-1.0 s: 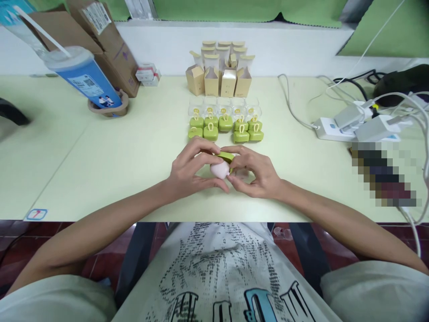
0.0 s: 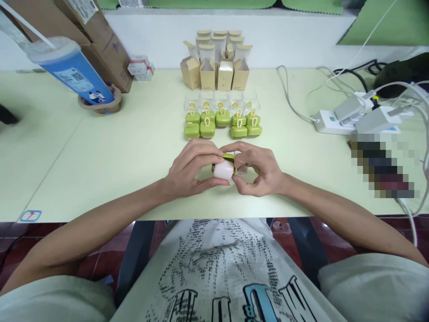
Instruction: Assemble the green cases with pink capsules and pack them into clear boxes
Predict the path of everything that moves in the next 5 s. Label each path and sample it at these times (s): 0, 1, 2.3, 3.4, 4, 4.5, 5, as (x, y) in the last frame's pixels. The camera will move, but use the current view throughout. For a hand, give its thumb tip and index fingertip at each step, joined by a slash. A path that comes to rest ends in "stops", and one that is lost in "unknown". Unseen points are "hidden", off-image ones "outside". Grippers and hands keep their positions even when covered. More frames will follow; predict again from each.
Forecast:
green case with loop: (228, 158) (229, 159) (231, 156) (234, 131) (226, 124) (222, 129) (223, 130)
pink capsule: (223, 170) (223, 168) (227, 167) (226, 132) hidden hidden hidden
left hand: (232, 187)/(227, 162) (228, 182)/(232, 166) (230, 178)/(234, 170) (215, 158)/(216, 121) (183, 128)/(175, 111) (188, 128)/(184, 119) (188, 126)/(184, 119)
right hand: (230, 179)/(233, 172) (228, 176)/(232, 169) (232, 177)/(236, 173) (232, 144)/(231, 118) (226, 133)/(221, 120) (222, 137)/(219, 127) (223, 122)/(220, 114)

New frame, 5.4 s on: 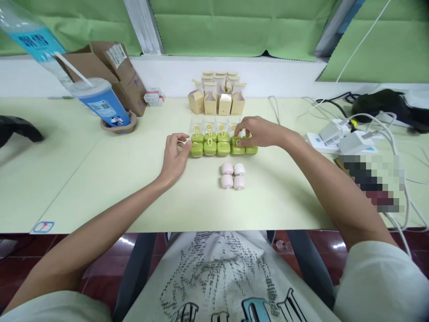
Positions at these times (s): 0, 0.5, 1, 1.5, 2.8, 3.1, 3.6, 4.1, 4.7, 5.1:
green case with loop: (238, 148) (239, 151) (246, 149) (266, 182) (239, 167) (238, 169) (235, 167) (224, 165) (225, 172) (224, 172)
green case with loop: (236, 140) (237, 143) (241, 139) (256, 171) hidden hidden hidden hidden hidden hidden
pink capsule: (227, 182) (227, 182) (227, 182) (226, 182) (225, 171) (224, 171) (223, 172) (220, 176) (221, 182) (223, 183)
left hand: (191, 140)/(188, 139) (191, 138)/(187, 139) (194, 146)/(192, 145) (227, 189)/(230, 178) (220, 177)/(228, 166) (220, 176)/(229, 166) (225, 182)/(231, 167) (228, 190)/(225, 169) (230, 193)/(227, 178) (231, 193)/(228, 179)
right hand: (239, 144)/(236, 139) (239, 144)/(237, 144) (250, 138)/(249, 139) (264, 171)/(267, 172) (235, 178)/(229, 160) (234, 185)/(228, 162) (231, 175)/(225, 161) (227, 184)/(227, 177) (227, 189)/(228, 186) (230, 191)/(230, 187)

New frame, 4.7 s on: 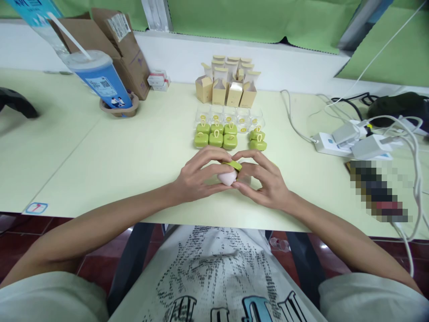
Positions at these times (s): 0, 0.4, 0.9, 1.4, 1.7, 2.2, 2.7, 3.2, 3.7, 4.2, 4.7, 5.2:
green case with loop: (233, 166) (233, 167) (236, 166) (236, 165) (237, 170) (263, 125) (246, 132) stops
green case with loop: hidden hidden hidden hidden hidden (268, 170) (268, 170) (268, 170) (268, 170) (270, 162) (242, 159) (241, 164)
pink capsule: (227, 177) (229, 178) (232, 176) (231, 175) (226, 168) (255, 125) hidden hidden hidden hidden hidden hidden
left hand: (237, 190)/(235, 173) (238, 189)/(236, 174) (239, 185)/(240, 174) (237, 186)/(241, 172) (234, 188)/(234, 159) (213, 152)/(217, 151) (200, 134)/(196, 127) (201, 135)/(197, 128) (202, 136)/(199, 129) (231, 170)/(235, 162) (229, 170)/(231, 159) (228, 170)/(236, 163)
right hand: (233, 185)/(235, 181) (235, 187)/(237, 183) (235, 182)/(240, 180) (235, 185)/(239, 179) (231, 179)/(231, 158) (260, 137)/(260, 113) (250, 139)/(242, 128) (247, 138)/(240, 127) (253, 132)/(250, 127) (267, 173)/(263, 160) (247, 170)/(239, 148) (243, 176)/(236, 154)

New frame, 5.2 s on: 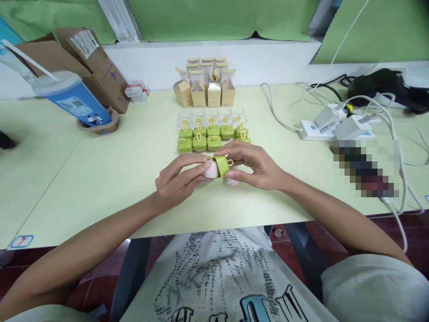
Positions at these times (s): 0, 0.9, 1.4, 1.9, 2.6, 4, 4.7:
green case with loop: (222, 165) (215, 163) (217, 167) (217, 166) (217, 165) (231, 149) (233, 139)
pink capsule: (210, 169) (212, 174) (213, 179) (214, 177) (213, 175) (222, 147) hidden
left hand: (210, 174)/(213, 166) (221, 192)/(212, 168) (223, 196)/(212, 173) (222, 191)/(215, 173) (220, 186)/(212, 170) (210, 175)/(211, 155) (181, 146)/(176, 132)
right hand: (225, 178)/(214, 156) (216, 184)/(219, 176) (217, 186)/(220, 182) (218, 184)/(222, 181) (218, 184)/(219, 181) (223, 163)/(227, 144) (233, 147)/(230, 132)

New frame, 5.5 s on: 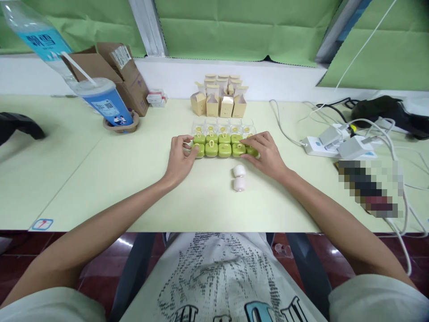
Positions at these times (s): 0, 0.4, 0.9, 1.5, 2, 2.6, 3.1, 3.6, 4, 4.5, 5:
green case with loop: (249, 143) (249, 143) (249, 143) (249, 143) (249, 143) (256, 154) (267, 143) (239, 160) (236, 168) (239, 169) (235, 172)
green case with loop: (252, 151) (252, 151) (252, 151) (252, 151) (252, 151) (260, 163) (268, 167) stops
pink capsule: (239, 184) (239, 184) (239, 184) (239, 184) (239, 184) (239, 184) (233, 184) (225, 171) (225, 171) (222, 171) (224, 180)
left hand: (196, 148)/(193, 140) (199, 150)/(192, 140) (202, 151)/(194, 141) (201, 152)/(194, 141) (198, 151)/(190, 138) (218, 174)/(223, 163) (230, 191)/(240, 189) (225, 178)/(230, 169) (223, 176)/(230, 167) (222, 180)/(217, 166) (230, 192)/(230, 173)
right hand: (239, 155)/(238, 143) (242, 154)/(243, 144) (241, 149)/(237, 150) (241, 146)/(237, 143) (253, 141)/(250, 138) (256, 151)/(253, 147) (268, 139)/(260, 134) (247, 151)/(237, 151) (236, 168)/(227, 161) (237, 170)/(226, 162) (237, 169)/(230, 161)

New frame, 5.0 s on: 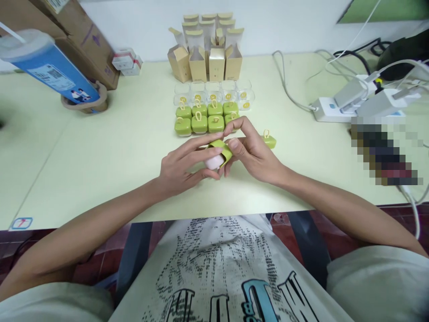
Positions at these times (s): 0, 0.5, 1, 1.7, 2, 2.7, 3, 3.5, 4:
green case with loop: (221, 151) (212, 143) (216, 150) (217, 146) (216, 146) (217, 144) (217, 143) (220, 145) (221, 145)
left hand: (220, 176)/(220, 153) (219, 176)/(216, 151) (222, 176)/(214, 155) (222, 174)/(216, 152) (219, 168)/(217, 153) (221, 164)/(220, 151) (223, 165)/(223, 150) (222, 166)/(222, 151) (220, 168)/(220, 151)
right hand: (226, 146)/(219, 137) (216, 167)/(216, 161) (220, 170)/(220, 167) (222, 167)/(226, 165) (220, 167)/(222, 161) (220, 163)/(223, 160) (221, 162)/(223, 160) (222, 166)/(224, 163) (222, 168)/(222, 164)

